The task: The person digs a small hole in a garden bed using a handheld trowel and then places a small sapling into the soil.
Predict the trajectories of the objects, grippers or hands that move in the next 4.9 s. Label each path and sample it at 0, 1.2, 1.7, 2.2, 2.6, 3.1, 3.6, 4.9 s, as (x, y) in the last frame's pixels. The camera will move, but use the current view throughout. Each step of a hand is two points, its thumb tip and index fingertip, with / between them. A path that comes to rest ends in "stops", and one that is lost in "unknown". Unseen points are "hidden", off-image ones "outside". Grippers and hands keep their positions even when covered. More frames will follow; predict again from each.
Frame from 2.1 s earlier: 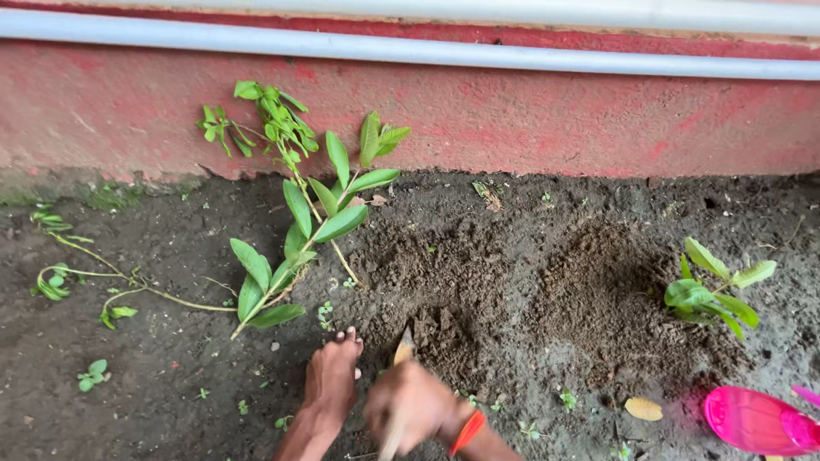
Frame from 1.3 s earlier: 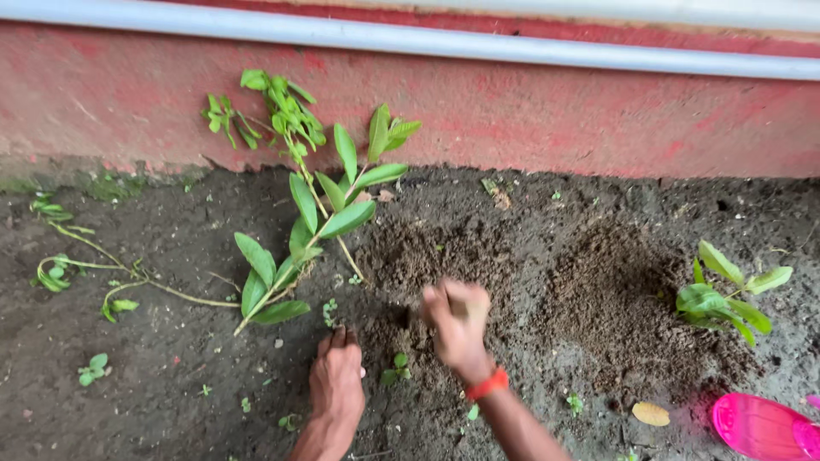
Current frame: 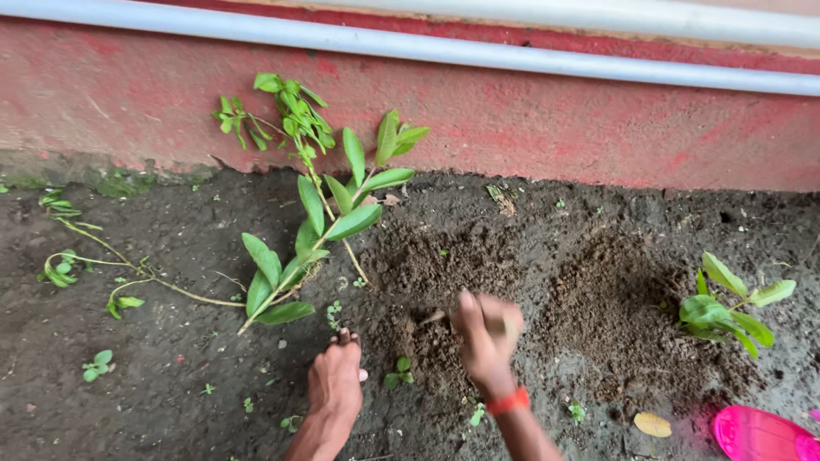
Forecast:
wooden-handled metal trowel: (464, 321) (454, 267) (477, 343) (454, 311) (468, 350) (520, 276) (477, 343) (424, 407)
right hand: (467, 300)/(464, 331) (464, 228)/(466, 258) (494, 316)/(490, 355) (458, 281)/(456, 290) (469, 339)/(469, 372) (547, 261)/(537, 303) (499, 342)/(496, 367) (440, 385)/(443, 393)

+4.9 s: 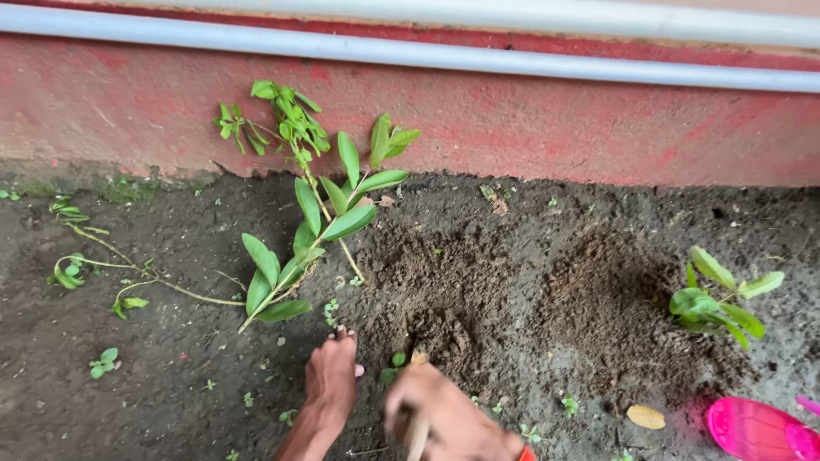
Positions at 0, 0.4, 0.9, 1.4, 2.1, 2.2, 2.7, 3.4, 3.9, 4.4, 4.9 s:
wooden-handled metal trowel: (418, 403) (523, 317) (482, 395) (496, 354) (467, 395) (459, 387) (472, 340) (319, 339) (316, 322) (330, 326) (337, 317)
left hand: (345, 333)/(351, 356) (342, 335)/(356, 366) (350, 341)/(348, 356) (351, 335)/(355, 363) (349, 345)/(351, 345) (348, 352)/(350, 342) (390, 344)/(381, 316) (308, 302)/(314, 304) (282, 274)/(301, 304) (329, 289)/(339, 319) (354, 299)/(353, 323)
right hand: (433, 382)/(436, 390) (573, 243)/(567, 299) (477, 391)/(481, 410) (497, 323)/(487, 347) (454, 391)/(457, 401) (433, 412)/(444, 421) (472, 307)/(475, 342) (424, 354)/(421, 319) (417, 343)/(425, 330) (412, 341)/(424, 340) (471, 292)/(465, 308)

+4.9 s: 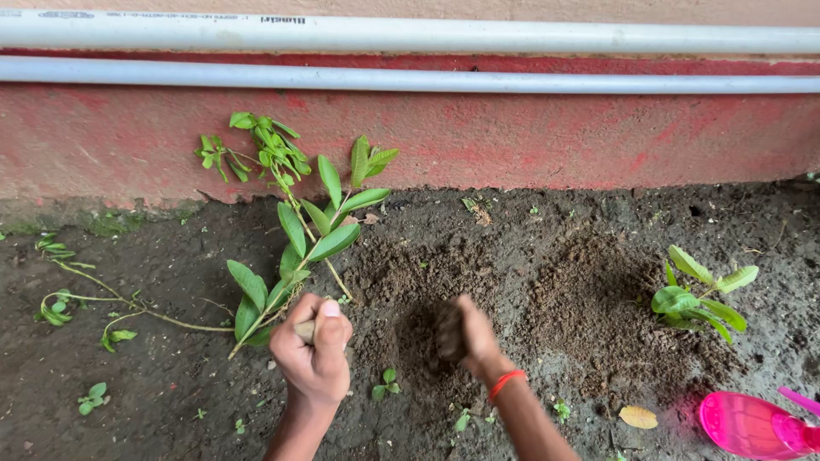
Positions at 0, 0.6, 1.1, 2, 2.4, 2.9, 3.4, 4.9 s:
left hand: (328, 314)/(331, 338) (307, 304)/(308, 335) (294, 295)/(302, 325) (328, 306)/(330, 336) (343, 306)/(341, 334) (335, 307)/(334, 337) (309, 315)/(317, 340) (335, 326)/(340, 347)
right hand: (456, 301)/(452, 317) (396, 354)/(400, 322) (401, 358)/(411, 352) (458, 297)/(457, 328) (446, 321)/(439, 312) (405, 368)/(415, 364) (414, 359)/(425, 372) (414, 346)/(426, 326)

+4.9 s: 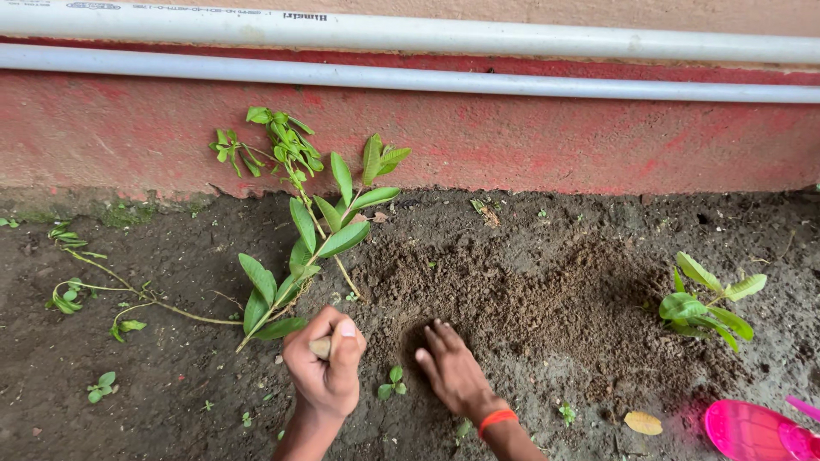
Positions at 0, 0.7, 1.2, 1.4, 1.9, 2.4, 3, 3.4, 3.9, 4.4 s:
wooden-handled metal trowel: (327, 350) (347, 355) (332, 335) (330, 334) (331, 335) (326, 337) (323, 346) (325, 335) stops
left hand: (348, 329)/(351, 350) (367, 341)/(364, 358) (349, 312)/(352, 337) (349, 310)/(349, 336) (350, 310)/(350, 337) (342, 309)/(340, 335) (320, 312)/(322, 339) (322, 304)/(322, 328) (345, 311)/(344, 335) (351, 310)/(351, 335)
right hand: (420, 350)/(432, 330) (415, 368)/(410, 361) (431, 360)/(424, 363) (476, 327)/(467, 324) (456, 342)/(436, 322) (441, 381)/(409, 360) (451, 369)/(437, 370) (550, 323)/(523, 309) (402, 416)/(402, 377) (449, 401)/(414, 392)

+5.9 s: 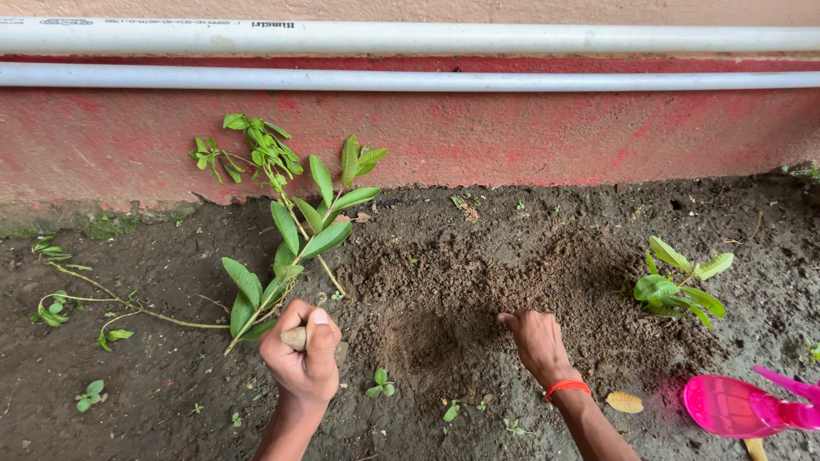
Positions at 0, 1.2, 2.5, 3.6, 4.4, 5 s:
wooden-handled metal trowel: (302, 341) (305, 344) (314, 356) (420, 304) (461, 287) (486, 385)
left hand: (321, 314)/(322, 338) (326, 320)/(329, 342) (337, 332)/(340, 350) (435, 301)/(430, 304) (363, 378)/(343, 333) (356, 369)/(353, 351)
right hand: (504, 313)/(520, 334) (505, 328)/(482, 313) (444, 346)/(431, 351) (452, 350)/(438, 319) (443, 257)/(459, 289) (557, 377)/(546, 391)

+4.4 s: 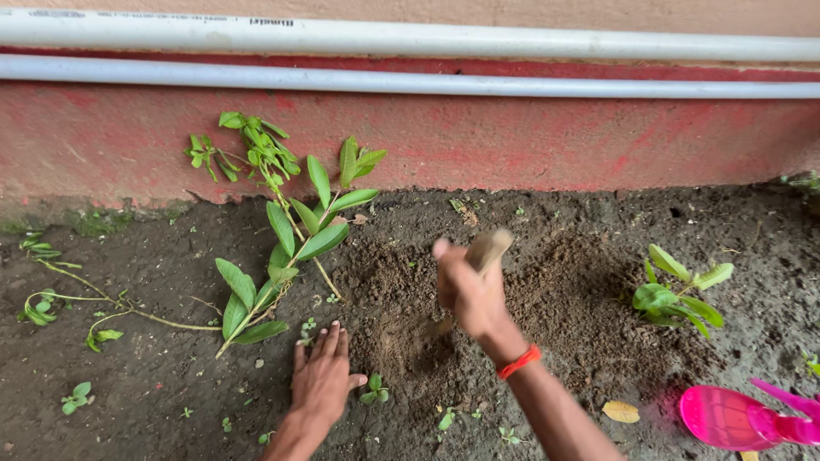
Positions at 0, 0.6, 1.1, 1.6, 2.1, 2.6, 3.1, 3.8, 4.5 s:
wooden-handled metal trowel: (461, 289) (483, 389) (498, 293) (479, 364) (519, 284) (487, 336) (498, 313) (483, 316) (453, 322)
left hand: (358, 379)/(339, 333) (351, 370)/(348, 352) (352, 368)/(348, 357) (350, 362)/(347, 355) (348, 360)/(341, 349) (358, 372)/(342, 346) (352, 366)/(341, 349) (346, 349)/(342, 354) (349, 364)/(338, 340)
right hand: (444, 259)/(459, 292) (555, 382)/(544, 396) (534, 249)/(522, 303) (567, 363)/(564, 391) (592, 257)/(582, 311) (545, 310)/(537, 338) (534, 306)/(532, 346) (532, 279)/(524, 302) (479, 291)/(462, 323)

